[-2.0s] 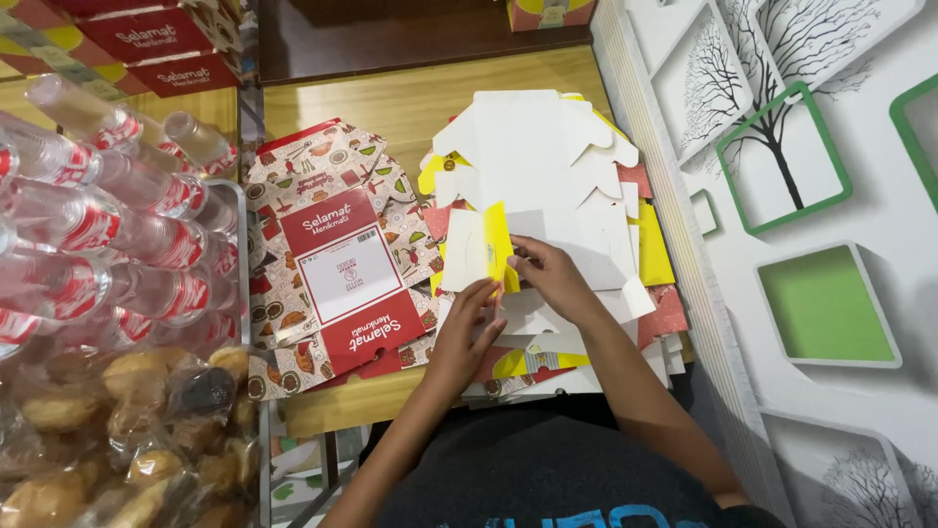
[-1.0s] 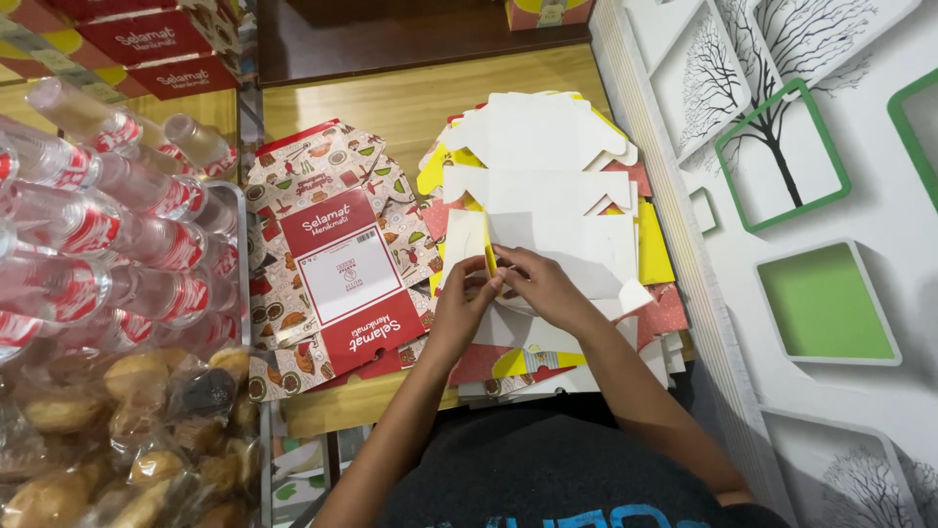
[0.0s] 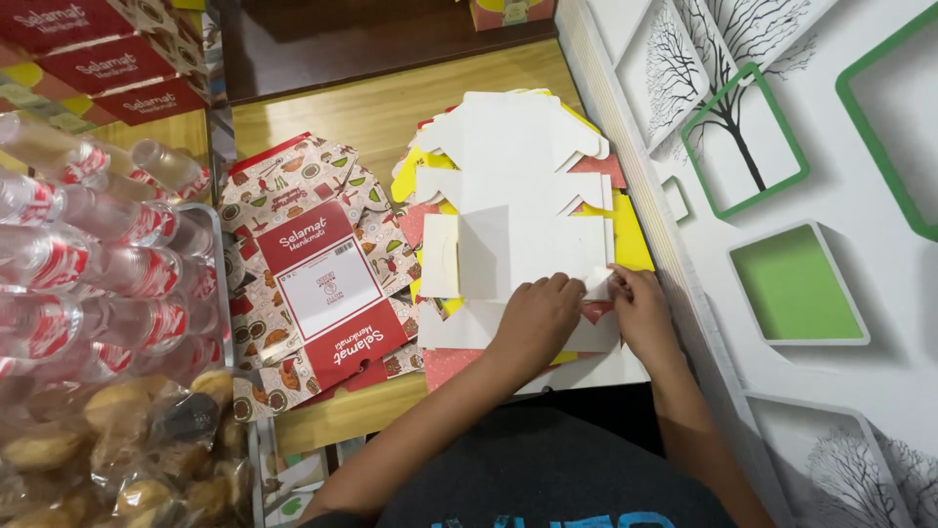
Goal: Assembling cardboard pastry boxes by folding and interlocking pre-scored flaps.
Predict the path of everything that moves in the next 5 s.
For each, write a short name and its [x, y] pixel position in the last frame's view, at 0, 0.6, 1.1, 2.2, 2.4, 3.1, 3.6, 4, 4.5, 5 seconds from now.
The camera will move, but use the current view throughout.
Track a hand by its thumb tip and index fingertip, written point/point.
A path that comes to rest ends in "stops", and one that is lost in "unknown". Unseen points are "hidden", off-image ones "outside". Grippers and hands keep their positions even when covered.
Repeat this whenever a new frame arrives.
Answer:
yellow and pink pastry box with white inside: [513, 214] [507, 219] [495, 221] [501, 221] [501, 221] [510, 222] [514, 219] [507, 222] [498, 228] [495, 228]
left hand: [572, 311]/[575, 295] [501, 333]/[510, 325] [476, 343]/[483, 340] [467, 317]/[466, 320] [482, 323]/[482, 321] [541, 333]/[545, 313] [427, 232]/[418, 224] [547, 336]/[530, 294] [499, 330]/[502, 310] [507, 332]/[506, 317]
right hand: [615, 285]/[611, 269] [567, 272]/[550, 255] [544, 251]/[534, 252] [512, 282]/[513, 286] [510, 286]/[511, 291] [579, 282]/[561, 299] [598, 239]/[607, 213] [595, 228]/[595, 216] [540, 270]/[531, 258] [526, 267]/[522, 264]

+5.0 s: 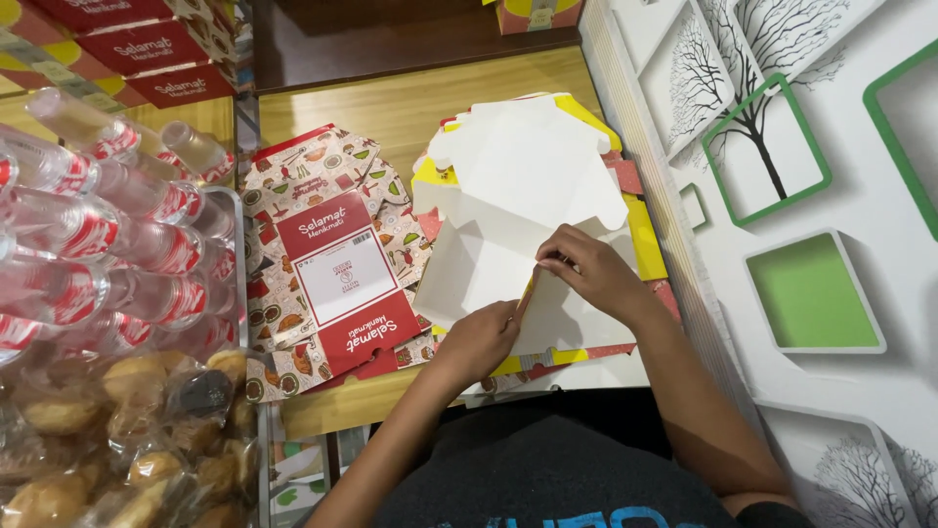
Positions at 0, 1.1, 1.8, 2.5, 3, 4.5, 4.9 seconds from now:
yellow and pink pastry box with white inside: [516, 223] [520, 225] [520, 229] [531, 250] [534, 253] [541, 229] [541, 228]
left hand: [524, 324]/[522, 311] [520, 323]/[524, 307] [444, 271]/[415, 242] [439, 283]/[450, 272] [441, 284]/[449, 279] [490, 280]/[476, 268] [471, 212]/[452, 198]
right hand: [544, 264]/[540, 261] [538, 290]/[542, 294] [462, 204]/[451, 181] [478, 232]/[473, 240] [476, 240]/[470, 249] [613, 233]/[616, 219] [606, 208]/[607, 197]

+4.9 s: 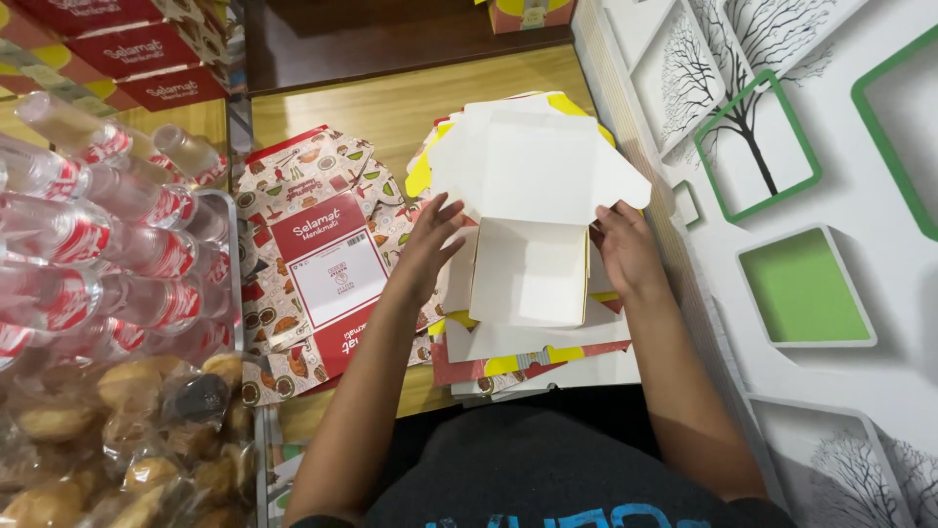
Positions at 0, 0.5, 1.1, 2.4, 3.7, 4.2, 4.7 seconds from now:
yellow and pink pastry box with white inside: [533, 227] [532, 277] [523, 279] [524, 271] hidden hidden hidden
left hand: [463, 213]/[444, 199] [426, 276]/[462, 251] [476, 327]/[483, 279] [486, 320]/[498, 290] unknown
right hand: [598, 206]/[598, 196] [599, 269]/[585, 245] [573, 344]/[571, 279] [567, 316]/[556, 288] [564, 301]/[569, 264] stops

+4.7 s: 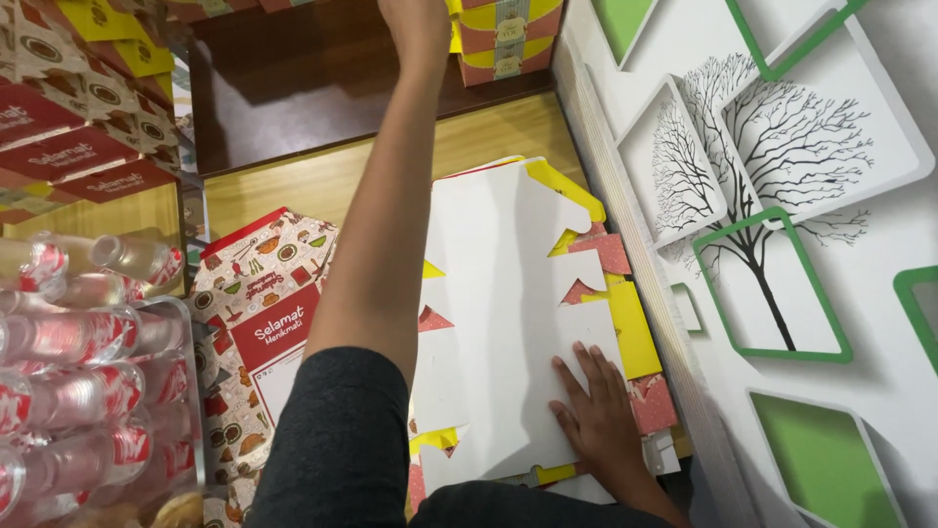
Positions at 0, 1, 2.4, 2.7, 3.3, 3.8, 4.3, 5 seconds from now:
yellow and pink pastry box with white inside: [501, 320] [501, 320] [507, 346] [492, 359] [489, 336] stops
left hand: outside [479, 53]/[460, 20] [456, 451]/[423, 409] [436, 445]/[402, 407] [457, 458]/[450, 426] [461, 464]/[472, 432] [465, 471]/[471, 430] [478, 471]/[476, 429]
right hand: [553, 403]/[556, 358] [552, 402]/[557, 356] [588, 416]/[615, 372] [599, 428]/[615, 382] [583, 447]/[615, 403] [546, 447]/[535, 421] [553, 441]/[540, 428] [555, 439]/[542, 424]

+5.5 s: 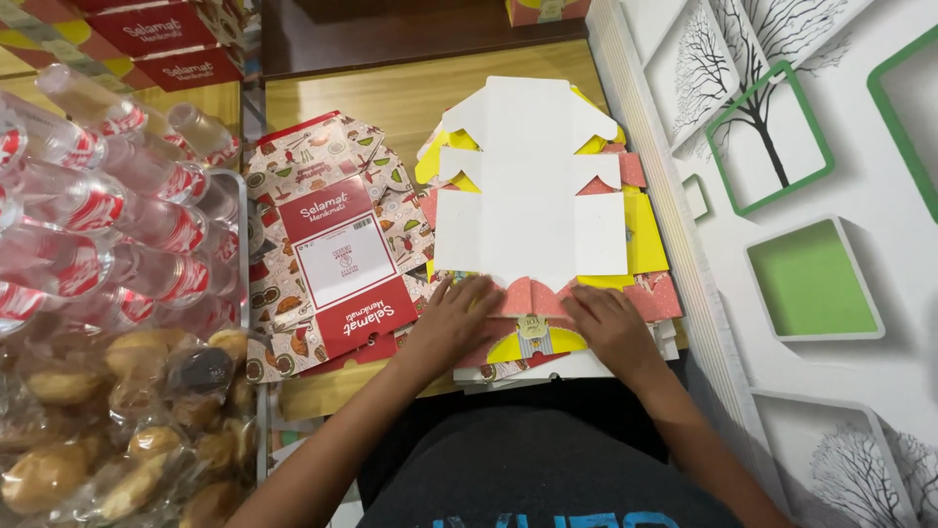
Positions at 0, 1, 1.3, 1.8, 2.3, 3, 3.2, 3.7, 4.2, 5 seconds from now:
left hand: [494, 334]/[504, 298] [495, 259]/[460, 199] [525, 270]/[518, 199] [490, 257]/[439, 203] [500, 284]/[466, 211] [530, 284]/[509, 231] [504, 292]/[512, 244] [501, 241]/[506, 219] [504, 241]/[503, 200] [520, 201]/[518, 172]
right hand: [567, 322]/[559, 303] [570, 244]/[606, 207] [554, 261]/[566, 206] [599, 258]/[644, 220] [581, 255]/[601, 218] [530, 296]/[549, 249] [559, 262]/[554, 241] [565, 235]/[561, 207] [564, 234]/[571, 196] [573, 181]/[576, 156]

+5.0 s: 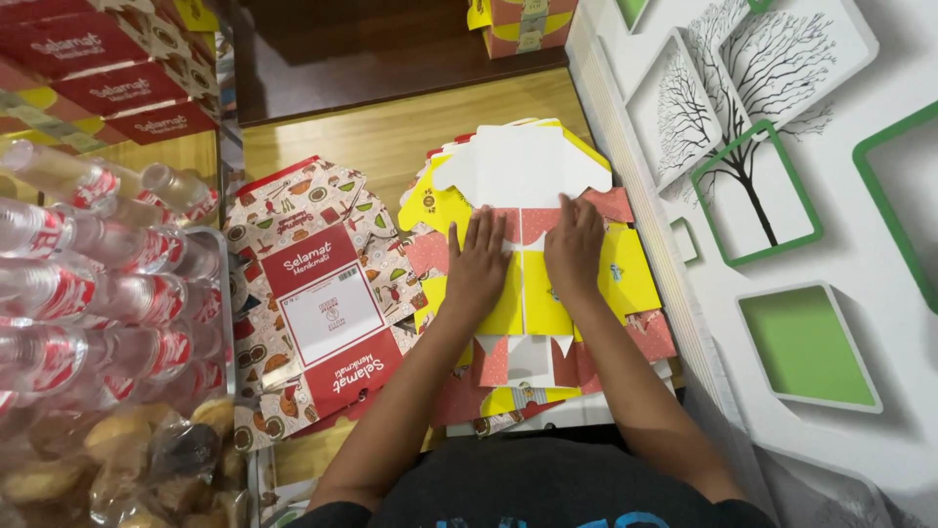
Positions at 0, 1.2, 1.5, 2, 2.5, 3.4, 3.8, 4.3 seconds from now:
left hand: [507, 247]/[503, 217] [517, 231]/[495, 196] [487, 186]/[490, 164] [481, 153]/[479, 148] [480, 155]/[493, 139] [431, 351]/[435, 320] [486, 385]/[480, 350] [470, 383]/[462, 328]
right hand: [560, 223]/[562, 199] [559, 190]/[551, 165] [554, 182]/[551, 159] [547, 153]/[542, 130] [551, 159]/[536, 140] [616, 338]/[610, 299] [573, 381]/[574, 342] [579, 386]/[580, 341]

